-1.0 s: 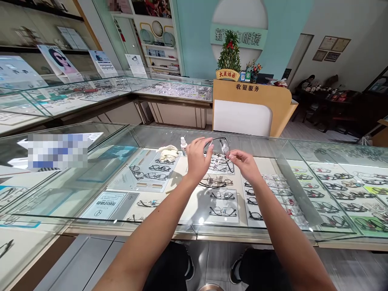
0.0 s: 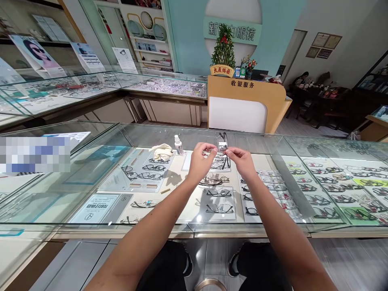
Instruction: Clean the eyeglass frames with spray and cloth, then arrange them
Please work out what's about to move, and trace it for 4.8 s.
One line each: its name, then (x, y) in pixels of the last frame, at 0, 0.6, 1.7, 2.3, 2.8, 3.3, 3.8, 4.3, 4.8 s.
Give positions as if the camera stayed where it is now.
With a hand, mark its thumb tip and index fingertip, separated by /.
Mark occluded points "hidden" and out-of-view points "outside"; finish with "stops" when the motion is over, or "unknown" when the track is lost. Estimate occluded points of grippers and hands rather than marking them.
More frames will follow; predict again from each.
black-framed eyeglasses: (224, 149) (220, 145) (211, 176) stops
clear-framed eyeglasses: hidden hidden hidden hidden (214, 157) (217, 156) (226, 148) (225, 152) (226, 151)
left hand: (217, 149)/(217, 149) (223, 151)/(221, 154) (206, 168)/(206, 171) (205, 168)/(205, 172) (206, 162)/(208, 163) (210, 160)/(211, 162) (228, 149)/(223, 150) (225, 153)/(224, 154) (226, 153)/(224, 154)
right hand: (225, 151)/(224, 153) (221, 154)/(218, 151) (238, 142)/(240, 150) (235, 144)/(239, 151) (240, 140)/(237, 154) (248, 136)/(240, 152) (253, 134)/(244, 150) (230, 158)/(232, 149) (227, 157)/(231, 151)

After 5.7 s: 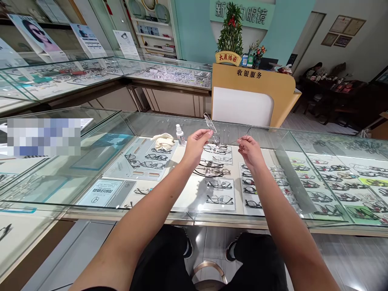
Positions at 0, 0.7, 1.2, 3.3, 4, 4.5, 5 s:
clear-framed eyeglasses: (214, 133) (221, 134) (221, 133) (237, 140) (228, 142) (223, 145) (222, 145)
small white spray bottle: (180, 135) (180, 135) (180, 135) (178, 134) (198, 140) (208, 143) (209, 144)
left hand: (214, 132)/(212, 133) (218, 137)/(219, 138) (218, 137)/(218, 139) (187, 131)/(183, 130) (184, 117)/(200, 145) (217, 136)/(213, 148) (218, 137)/(214, 150)
right hand: (237, 141)/(244, 140) (222, 149)/(217, 136) (229, 144)/(233, 126) (231, 141)/(229, 146) (225, 145)/(223, 151) stops

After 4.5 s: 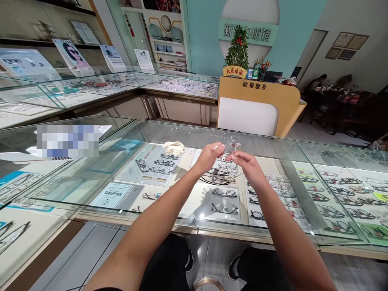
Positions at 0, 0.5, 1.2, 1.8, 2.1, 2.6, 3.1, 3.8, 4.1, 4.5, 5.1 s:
clear-framed eyeglasses: (230, 154) (230, 153) (241, 146) (253, 143) (256, 144) (255, 145) (255, 147) (253, 143) (245, 147) (238, 153) (235, 155)
small white spray bottle: (216, 151) (218, 152) (226, 159) (194, 138) (196, 141) stops
cream cleaning cloth: (173, 149) (173, 149) (173, 149) (173, 149) (173, 149) (173, 149) (170, 149) (221, 136) (234, 145) (233, 145) (231, 148)
left hand: (225, 145)/(221, 156) (226, 146)/(222, 158) (234, 156)/(226, 166) (200, 140)/(198, 137) (202, 142)/(199, 139) (196, 142)/(196, 136) (187, 146)/(179, 146) (209, 132)/(214, 130) (224, 142)/(231, 140) (229, 144)/(233, 143) (232, 151)/(233, 146)
right hand: (231, 156)/(228, 162) (232, 155)/(228, 161) (244, 148)/(240, 152) (257, 142)/(254, 146) (259, 141)/(256, 145) (259, 143)/(258, 146) (259, 143)/(258, 146) (255, 144)/(253, 148) (248, 149)/(244, 153) (239, 153)/(235, 158) (237, 156)/(234, 162)

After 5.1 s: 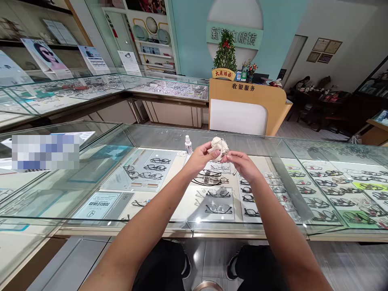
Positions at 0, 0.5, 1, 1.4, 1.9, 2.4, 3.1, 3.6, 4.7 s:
left hand: (222, 151)/(223, 147) (221, 151)/(222, 151) (224, 154)/(222, 149) (224, 153)/(222, 151) (224, 155)/(222, 152) (220, 147)/(220, 155) (219, 147)/(218, 153) stops
right hand: (227, 156)/(225, 162) (224, 159)/(222, 166) (225, 159)/(223, 165) (225, 158)/(223, 164) (224, 157)/(223, 163) (222, 159)/(220, 163) stops

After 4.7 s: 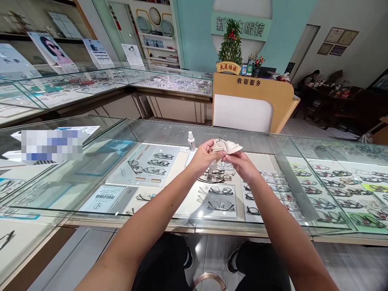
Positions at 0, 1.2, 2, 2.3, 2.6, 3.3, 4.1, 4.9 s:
clear-framed eyeglasses: (222, 155) (242, 143) (230, 144) (229, 145) (231, 145) stops
cream cleaning cloth: (225, 149) (224, 154) (228, 160) (229, 162) (230, 162) stops
left hand: (228, 154)/(223, 147) (225, 144)/(227, 151) (232, 151)/(232, 159) (234, 154)/(232, 159) (237, 161)/(233, 158) (236, 157)/(234, 152) stops
right hand: (225, 156)/(224, 156) (246, 142)/(243, 146) (232, 148)/(229, 150) (230, 150)/(227, 152) (231, 149)/(228, 150) (232, 147)/(229, 149) (234, 146)/(232, 149) (234, 147)/(234, 148)

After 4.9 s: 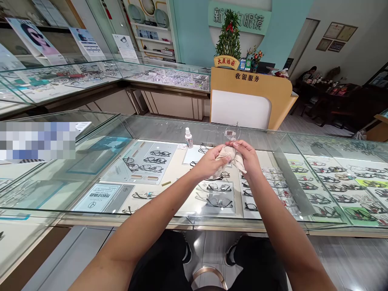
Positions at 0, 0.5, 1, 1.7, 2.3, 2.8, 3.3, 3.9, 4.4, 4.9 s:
clear-framed eyeglasses: (231, 141) (231, 141) (230, 141) (230, 142) (239, 138) (242, 138) (242, 137) (238, 138) (240, 138) (242, 138)
cream cleaning cloth: (231, 158) (230, 158) (227, 159) (227, 159) (224, 154) (172, 126) (215, 146) (222, 148) (226, 150) (226, 152)
left hand: (235, 156)/(234, 152) (230, 147)/(231, 152) (231, 148)/(228, 154) (229, 148)/(229, 155) (226, 143)/(225, 148) (165, 112)/(166, 120) (215, 139)/(213, 137) (218, 157)/(224, 137) (226, 146)/(227, 142) (226, 150)/(229, 141)
right hand: (233, 144)/(233, 145) (232, 144)/(231, 146) (230, 145)/(229, 147) (231, 145)/(231, 147) (242, 139)/(242, 141) (248, 137)/(246, 138) (243, 139)/(242, 139) (239, 141)/(239, 141) (241, 139)/(241, 141) (244, 138)/(242, 141)

